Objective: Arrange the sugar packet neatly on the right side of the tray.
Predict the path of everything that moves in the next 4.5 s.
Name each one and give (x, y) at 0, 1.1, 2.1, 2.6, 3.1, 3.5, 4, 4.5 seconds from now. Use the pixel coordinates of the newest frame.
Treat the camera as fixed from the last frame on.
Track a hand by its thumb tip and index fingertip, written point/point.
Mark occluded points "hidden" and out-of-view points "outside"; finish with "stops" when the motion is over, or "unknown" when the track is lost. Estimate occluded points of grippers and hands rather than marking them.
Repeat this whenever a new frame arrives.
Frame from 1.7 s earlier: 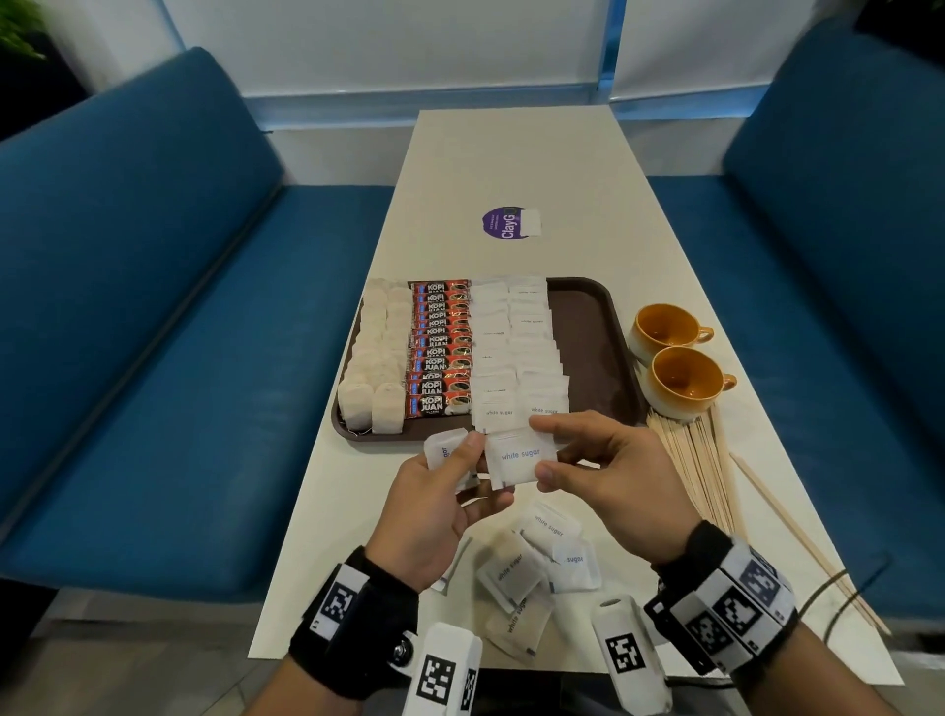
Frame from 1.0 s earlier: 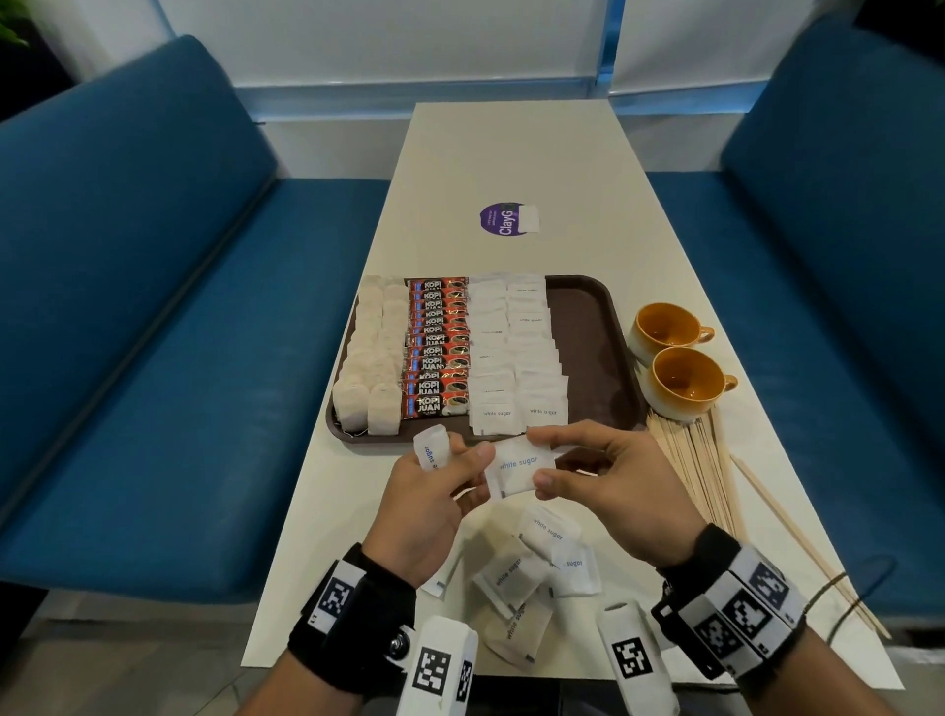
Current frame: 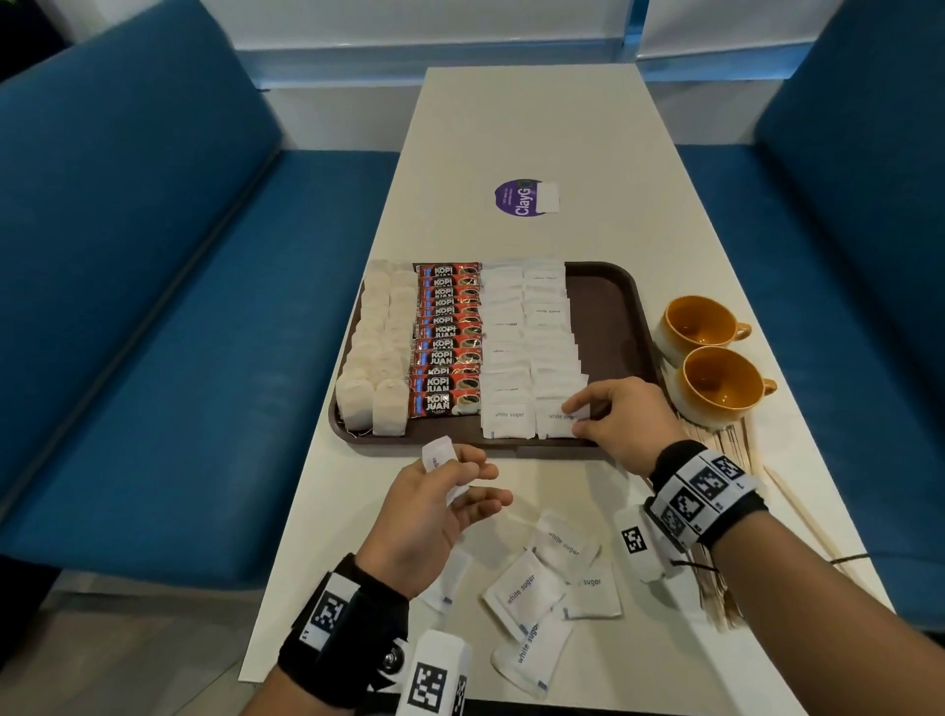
white sugar packet: (440, 458) (490, 454) (525, 468) (543, 439) (561, 424) (565, 415) stops
left hand: (472, 468)/(482, 460) (490, 483)/(481, 457) (497, 493)/(506, 447) (518, 474)/(524, 410) (558, 472)/(565, 426) (568, 464)/(563, 418) (569, 473)/(561, 418) (550, 468)/(530, 400)
right hand: (576, 424)/(566, 409) (541, 463)/(540, 454) (546, 492)/(539, 454) (567, 454)/(559, 427) (574, 422)/(568, 414) (575, 407)/(568, 398) (588, 387)/(596, 354) (593, 403)/(601, 368)

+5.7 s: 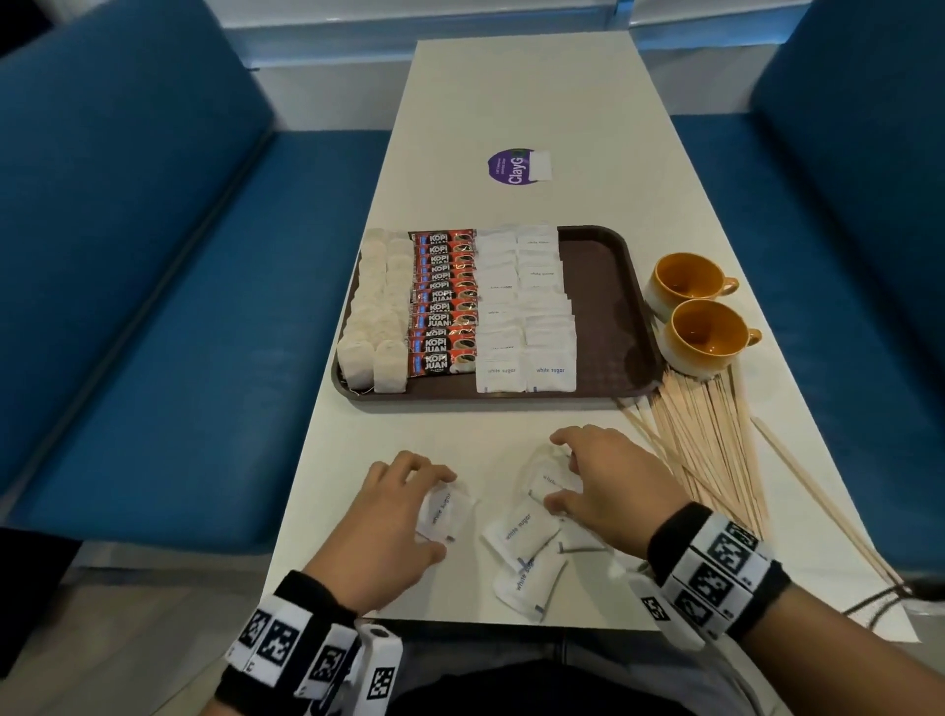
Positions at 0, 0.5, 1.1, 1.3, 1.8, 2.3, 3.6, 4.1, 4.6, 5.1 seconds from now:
bunch of white sugar packets: (534, 534) (535, 536) (519, 555) (517, 553) (582, 505) (574, 519) (482, 447) (470, 453) (451, 444) (435, 389)
white sugar packet: (443, 512) (450, 519) (425, 536) (434, 547) (509, 536) (505, 538) hidden hidden hidden hidden
white sugar packet: hidden hidden hidden hidden hidden hidden (508, 421) (505, 417) (492, 408) (495, 371)
left hand: (448, 544)/(460, 471) (450, 532)/(470, 493) (429, 525)/(433, 511) (442, 538)/(447, 524) (529, 561)/(524, 548) (513, 556)/(522, 524) (509, 435)/(511, 416) (494, 424)/(503, 415) (485, 415)/(470, 408) (450, 391)/(459, 392)
right hand: (540, 496)/(549, 432) (525, 489)/(535, 489) (519, 563)/(487, 505) (519, 552)/(493, 501) (569, 527)/(559, 475) (564, 548)/(556, 487) (527, 421)/(524, 401) (526, 397)/(522, 387) (508, 416)/(517, 411) (505, 367)/(504, 360)

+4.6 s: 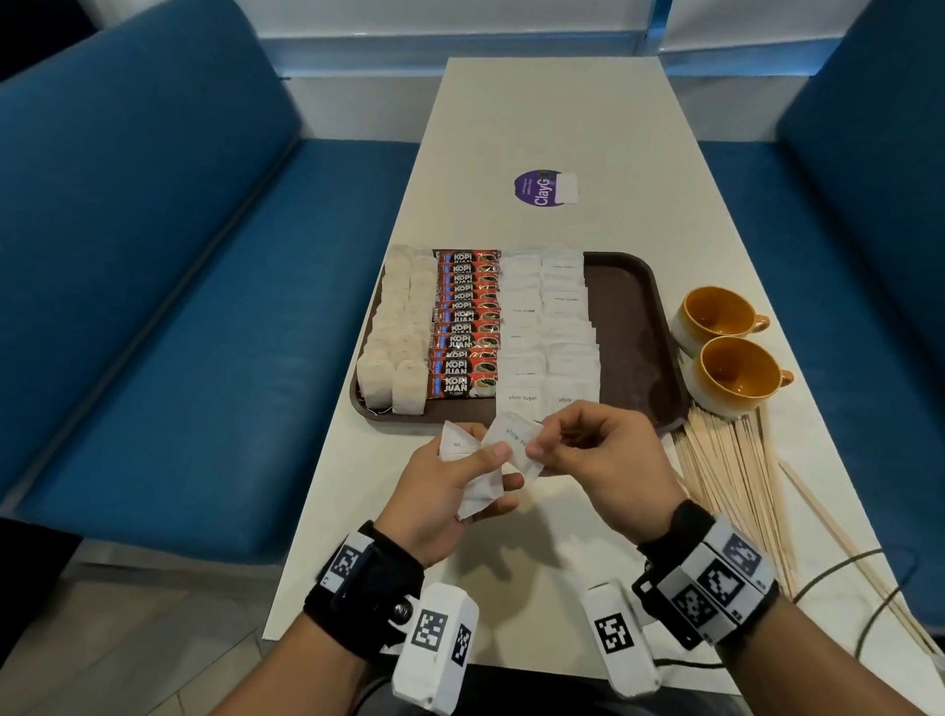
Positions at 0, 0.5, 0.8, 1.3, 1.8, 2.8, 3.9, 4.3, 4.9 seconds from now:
bunch of white sugar packets: (471, 472) (456, 410) (481, 420) (479, 416) (465, 407) (508, 475) (496, 417) (524, 420) (519, 415)
white sugar packet: (517, 440) (518, 396) (516, 397) (521, 395) stops
white sugar packet: hidden hidden hidden hidden hidden (565, 457) (620, 392) (579, 399) (580, 397)
left hand: (510, 447)/(493, 437) (472, 417)/(482, 419) (491, 432)/(504, 434) (492, 428)/(503, 426) (472, 430)/(498, 397) (526, 427)/(541, 426) (512, 413)/(537, 413) (528, 424)/(553, 444) (526, 418)/(549, 432)
right hand: (533, 450)/(543, 445) (529, 395)/(529, 388) (532, 400)/(524, 389) (533, 397)/(529, 376) (569, 388)/(575, 386) (588, 448)/(595, 430) (632, 405)/(628, 373) (585, 404)/(584, 389) (592, 407)/(587, 390)

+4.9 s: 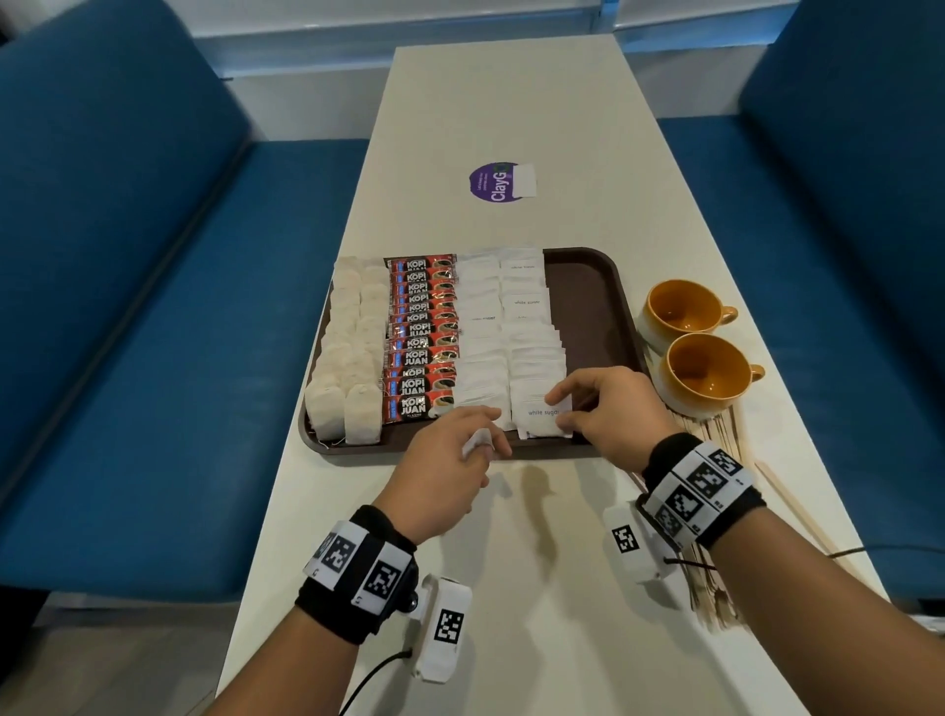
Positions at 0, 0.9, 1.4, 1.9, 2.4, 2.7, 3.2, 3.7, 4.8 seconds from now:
bunch of white sugar packets: (477, 440) (455, 470) (438, 524) (445, 508) (403, 451) (424, 441) (447, 452) (449, 450) hidden
white sugar packet: hidden (469, 456) (499, 484) (509, 492) (509, 426) (474, 425) (482, 415) stops
left hand: (485, 442)/(509, 457) (475, 465)/(486, 424) (486, 485)/(461, 491) (489, 478)/(482, 486) (421, 451)/(437, 449) (439, 440)/(454, 445) (464, 449)/(478, 450) (460, 462)/(481, 449) (514, 493)/(496, 460)
right hand: (558, 420)/(550, 403) (508, 434)/(517, 413) (530, 464)/(558, 435) (530, 477)/(525, 434) (529, 429)/(522, 401) (493, 418)/(488, 410) (526, 412)/(524, 404) (544, 411)/(536, 406) (546, 488)/(541, 441)

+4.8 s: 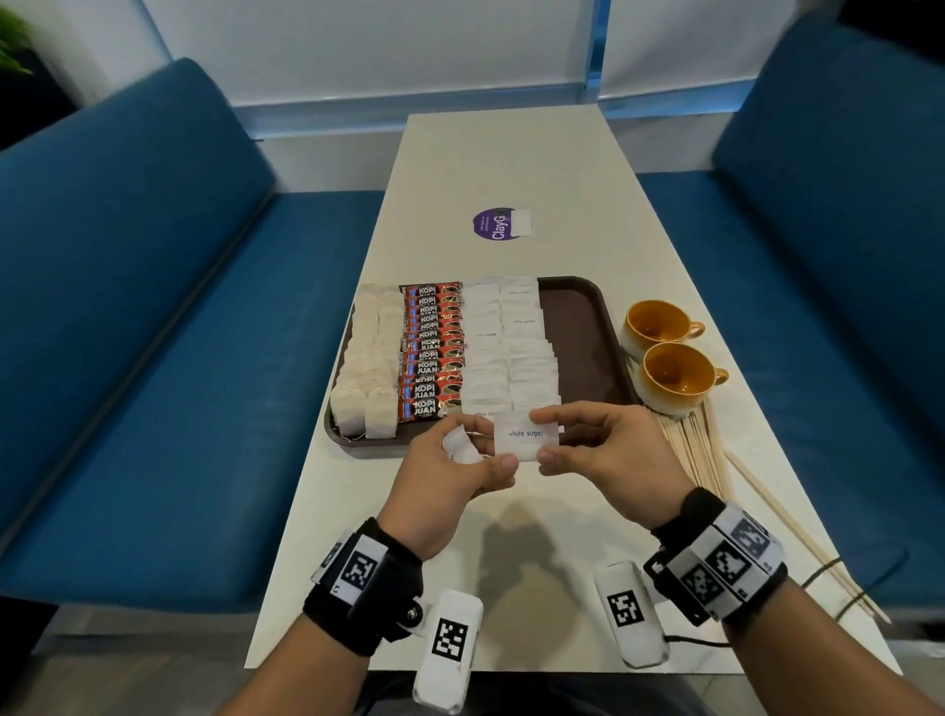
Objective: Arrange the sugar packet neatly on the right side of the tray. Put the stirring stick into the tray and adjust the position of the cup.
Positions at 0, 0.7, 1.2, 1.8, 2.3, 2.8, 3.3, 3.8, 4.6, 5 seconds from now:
white sugar packet: (524, 435) (546, 414) (539, 415) stops
white sugar packet: (461, 444) (491, 434) (505, 438) (511, 429) (512, 430) (485, 418) stops
bundle of wooden stirring sticks: (697, 458) (697, 458) (697, 458) (697, 458) (697, 458) (697, 458) (697, 458) (697, 458) (686, 491) (678, 477)
long wooden stirring stick: (805, 534) (805, 534) (805, 534) (805, 534) (805, 534) (805, 534) (805, 534) (805, 534) (805, 534) (850, 553)
left hand: (512, 465)/(497, 437) (516, 441)/(517, 436) (524, 452)/(536, 433) (491, 443)/(479, 418) (483, 438)/(493, 424) (467, 423)/(472, 413) (466, 420)/(468, 417) (486, 433)/(485, 432) (695, 579)/(760, 485) (721, 570)/(816, 536)
right hand: (540, 458)/(534, 420) (555, 412)/(550, 400) (549, 406)/(544, 401) (535, 420)/(535, 401) (529, 426)/(551, 422) (499, 416)/(490, 408) (497, 416)/(493, 409) (493, 418)/(493, 417) (773, 338)/(779, 331) (864, 416)/(867, 410)

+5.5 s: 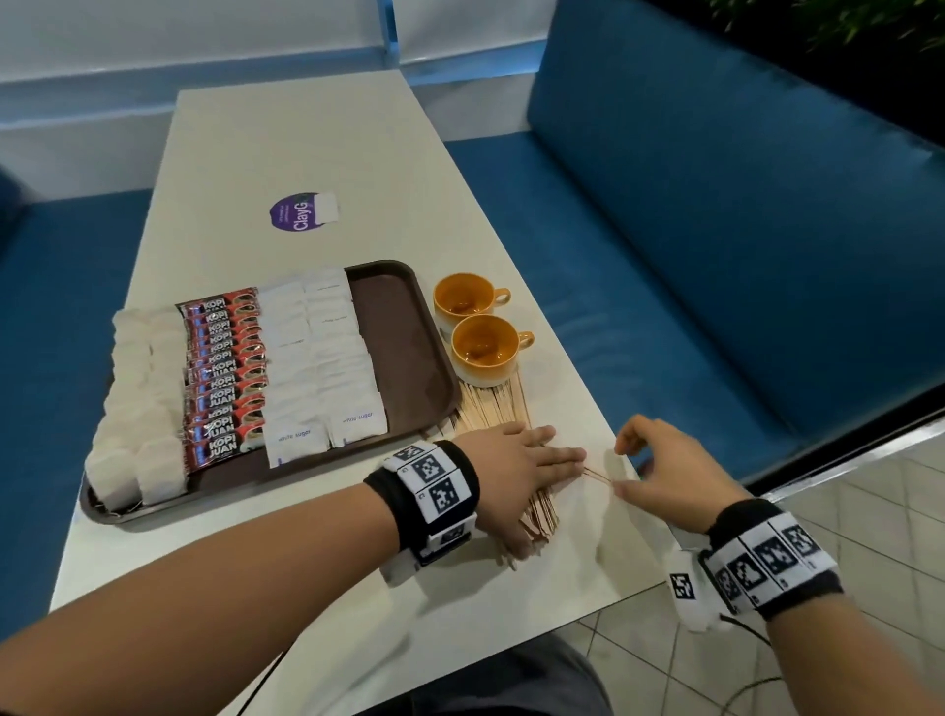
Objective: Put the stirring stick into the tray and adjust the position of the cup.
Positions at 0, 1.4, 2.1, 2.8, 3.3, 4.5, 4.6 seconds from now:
bundle of wooden stirring sticks: (509, 450) (499, 484) (509, 516) (509, 509) (471, 502) (447, 511) (445, 514)
left hand: (534, 548)/(584, 459) (477, 491)/(534, 447) (507, 518)/(533, 498) (518, 537)/(518, 486) (468, 529)/(459, 480) (449, 536)/(458, 497) (449, 536)/(462, 493)
right hand: (614, 486)/(616, 457) (521, 545)/(548, 475) (574, 581)/(560, 533) (546, 583)/(561, 494) (521, 523)/(515, 490) (515, 506)/(496, 473) (507, 517)/(485, 476)

